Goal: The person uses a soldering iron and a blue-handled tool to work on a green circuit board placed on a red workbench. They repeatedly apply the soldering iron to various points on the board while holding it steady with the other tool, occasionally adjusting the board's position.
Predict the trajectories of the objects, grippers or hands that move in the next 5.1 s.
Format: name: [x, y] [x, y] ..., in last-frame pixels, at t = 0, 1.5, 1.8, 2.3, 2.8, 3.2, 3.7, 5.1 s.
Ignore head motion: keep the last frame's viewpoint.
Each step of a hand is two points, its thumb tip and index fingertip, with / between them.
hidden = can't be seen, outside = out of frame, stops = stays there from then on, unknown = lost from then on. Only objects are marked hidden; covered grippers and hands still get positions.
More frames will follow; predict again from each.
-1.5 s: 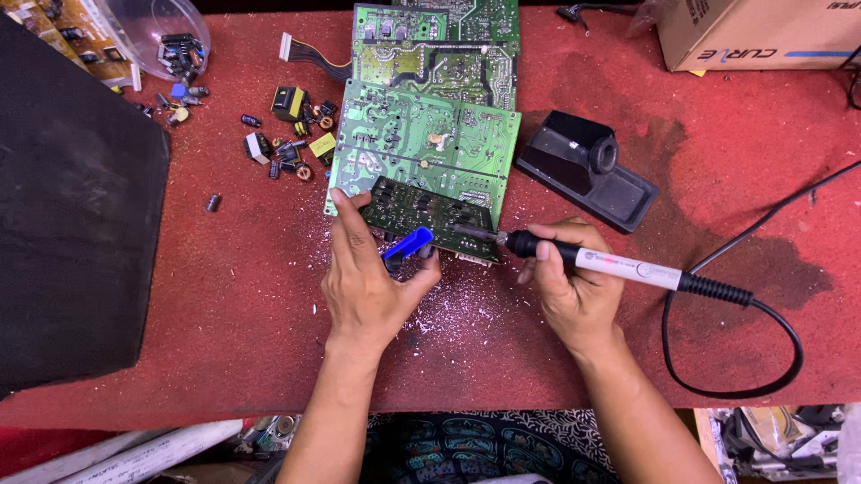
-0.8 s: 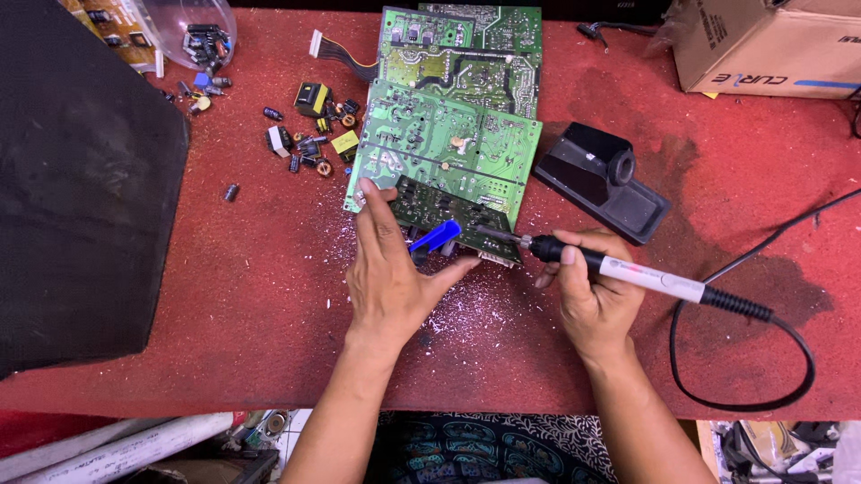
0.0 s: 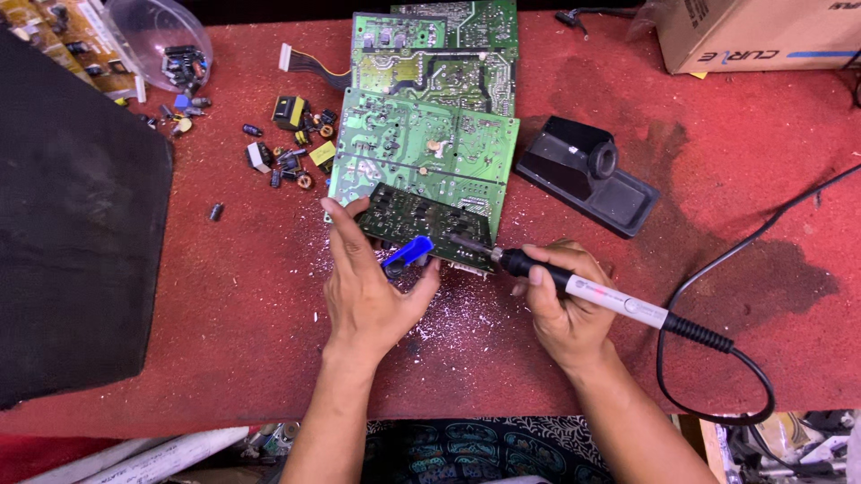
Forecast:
white and black soldering iron: [581, 288] [511, 312] [512, 311] [502, 323] [582, 296] [570, 300] [566, 300] [575, 290]
blue and silver desoldering pump: [393, 263] [378, 329] [395, 293] [405, 305] stops
left hand: [431, 264]/[319, 197] [408, 341]/[385, 299] [450, 308]/[415, 267] [418, 263]/[439, 261] [421, 269]/[435, 279] [421, 266]/[433, 278] [421, 270]/[433, 282] [418, 276]/[427, 285]
right hand: [534, 270]/[531, 252] [479, 274]/[485, 261] [476, 273]/[487, 257] [468, 282]/[478, 269] [522, 278]/[526, 255] [519, 282]/[524, 263] [516, 282]/[519, 265] [524, 272]/[524, 258]

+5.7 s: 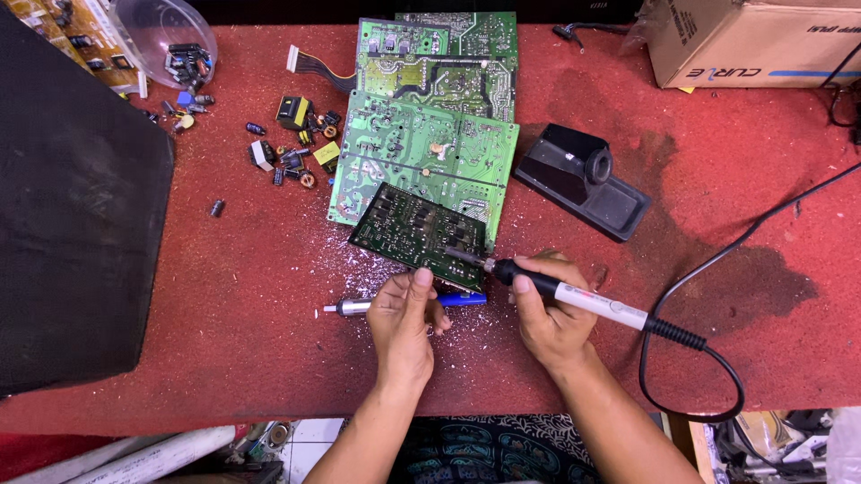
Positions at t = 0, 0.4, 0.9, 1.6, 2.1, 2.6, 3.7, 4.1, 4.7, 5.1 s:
white and black soldering iron: [568, 294] [570, 295] [582, 275] [580, 274] [588, 279] [580, 278] [575, 286] [598, 274] [573, 289] [571, 289]
small dark green circuit board: [420, 237] [421, 232] [425, 223] [425, 226] [426, 233] [426, 233] [418, 230] [420, 217] [419, 222] [417, 226]
left hand: [422, 272]/[423, 284] [424, 275]/[427, 277] [435, 259]/[419, 268] [436, 265]/[369, 194] [443, 267]/[369, 201] [440, 268]/[372, 203] [428, 269]/[380, 227] [428, 250]/[412, 218] [426, 259]/[415, 234] [429, 258]/[416, 234]
right hand: [518, 276]/[520, 260] [521, 275]/[524, 259] [535, 261]/[533, 248] [533, 259]/[531, 247] [539, 262]/[538, 251] [531, 261]/[530, 250] [523, 266]/[525, 252] [551, 258]/[548, 247] [526, 271]/[528, 254] [521, 272]/[524, 253]

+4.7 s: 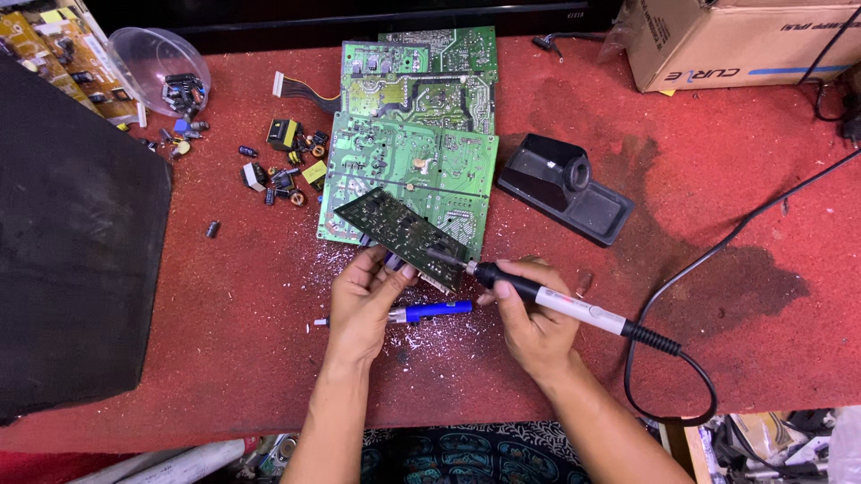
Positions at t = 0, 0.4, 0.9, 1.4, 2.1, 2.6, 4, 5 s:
white and black soldering iron: [548, 298] [545, 298] [544, 300] [543, 296] [535, 301] [547, 304] [537, 309] [516, 297]
small dark green circuit board: [402, 237] [400, 241] [401, 242] [400, 243] [399, 248] [404, 248] [403, 252] [419, 229]
left hand: [409, 273]/[400, 248] [413, 272]/[400, 248] [411, 277]/[397, 254] [413, 279]/[396, 253] [406, 288]/[397, 260] [412, 285]/[397, 262] [410, 294]/[391, 275] [423, 259]/[399, 238]
right hand: [501, 282]/[503, 265] [497, 283]/[499, 265] [494, 286]/[496, 267] [491, 282]/[494, 265] [482, 286]/[485, 269] [495, 289]/[496, 273] [485, 291]/[489, 278] [463, 273]/[488, 248]

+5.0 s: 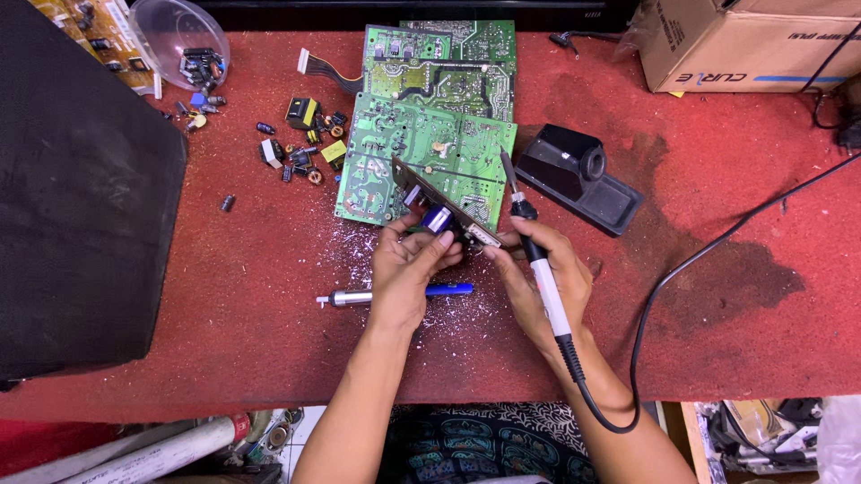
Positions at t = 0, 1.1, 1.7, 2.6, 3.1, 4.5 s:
white and black soldering iron: [542, 272] [520, 291] [516, 304] [572, 286] [566, 285] [575, 268]
small dark green circuit board: [445, 206] [430, 213] [420, 232] [418, 237] [417, 238] [424, 229]
left hand: [446, 237]/[420, 217] [440, 240]/[419, 223] [426, 268]/[400, 250] [426, 271]/[398, 255] [425, 272]/[399, 257] [432, 266]/[411, 245]
right hand: [490, 247]/[517, 223] [477, 253]/[485, 240] [467, 285]/[486, 256] [549, 271]/[526, 259] [543, 267]/[521, 259] [539, 250]/[529, 245]

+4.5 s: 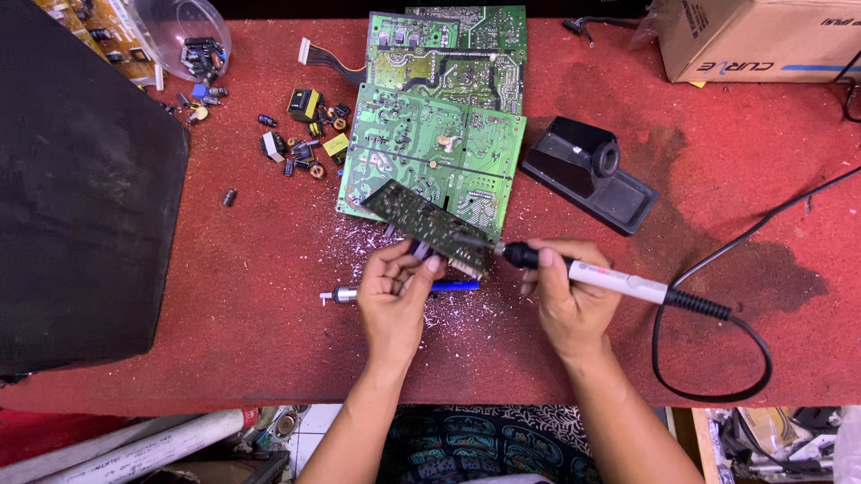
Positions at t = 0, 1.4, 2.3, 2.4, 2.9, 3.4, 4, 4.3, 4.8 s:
white and black soldering iron: [583, 272] [584, 252] [543, 297] [543, 297] [539, 301] [543, 293] [537, 299] [524, 314] [551, 330]
small dark green circuit board: [426, 227] [441, 212] [445, 214] [446, 215] [443, 215] [446, 216] [441, 221] [432, 237] [424, 241]
left hand: [434, 266]/[413, 244] [454, 240]/[419, 225] [447, 247]/[427, 226] [447, 245]/[429, 223] [446, 250]/[444, 246] [458, 254]/[444, 252] [449, 253]/[439, 253] [438, 263]/[431, 263] [428, 279]/[421, 277]
right hand: [545, 252]/[534, 246] [547, 231]/[541, 228] [486, 270]/[513, 249] [487, 270]/[513, 251] [486, 271]/[509, 256] [490, 265]/[514, 244] [484, 270]/[506, 252] [467, 291]/[489, 268] [526, 326]/[516, 277]

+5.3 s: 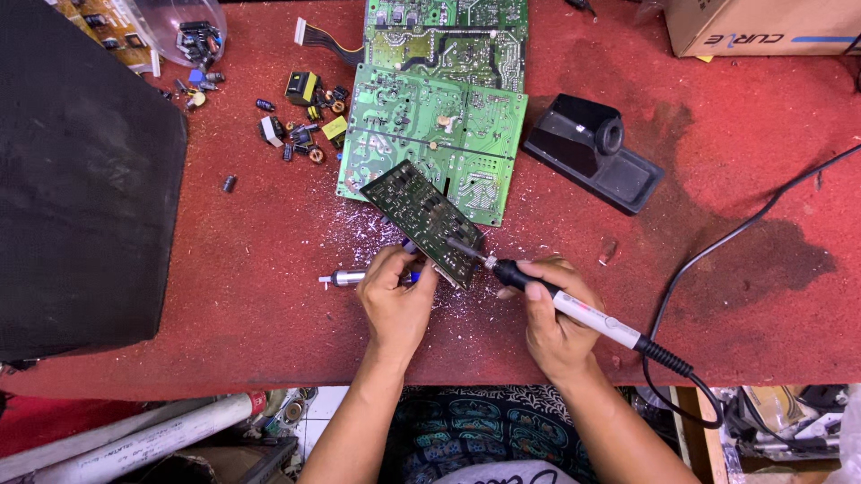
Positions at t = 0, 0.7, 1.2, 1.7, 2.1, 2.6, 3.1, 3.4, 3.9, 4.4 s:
white and black soldering iron: [566, 305] [558, 294] [547, 296] [542, 297] [549, 295] [560, 249] [543, 268] [539, 291] [576, 308] [554, 301]
small dark green circuit board: [424, 223] [422, 224] [422, 223] [420, 218] [422, 216] [441, 189] [436, 199] [429, 213] stops
left hand: [430, 258]/[422, 262] [431, 258]/[422, 267] [432, 258]/[421, 270] [441, 265]/[436, 273] [433, 257]/[425, 271] [448, 241]/[435, 239] [451, 231]/[454, 238] [448, 252]/[448, 252] [420, 232]/[449, 252] [425, 234]/[448, 256]
right hand: [527, 286]/[519, 271] [517, 264]/[514, 257] [501, 269]/[497, 258] [501, 271]/[497, 260] [507, 272]/[518, 247] [503, 227]/[530, 197] [495, 243]/[512, 219] [500, 270]/[504, 245] [537, 288]/[538, 259] [520, 278]/[521, 262]

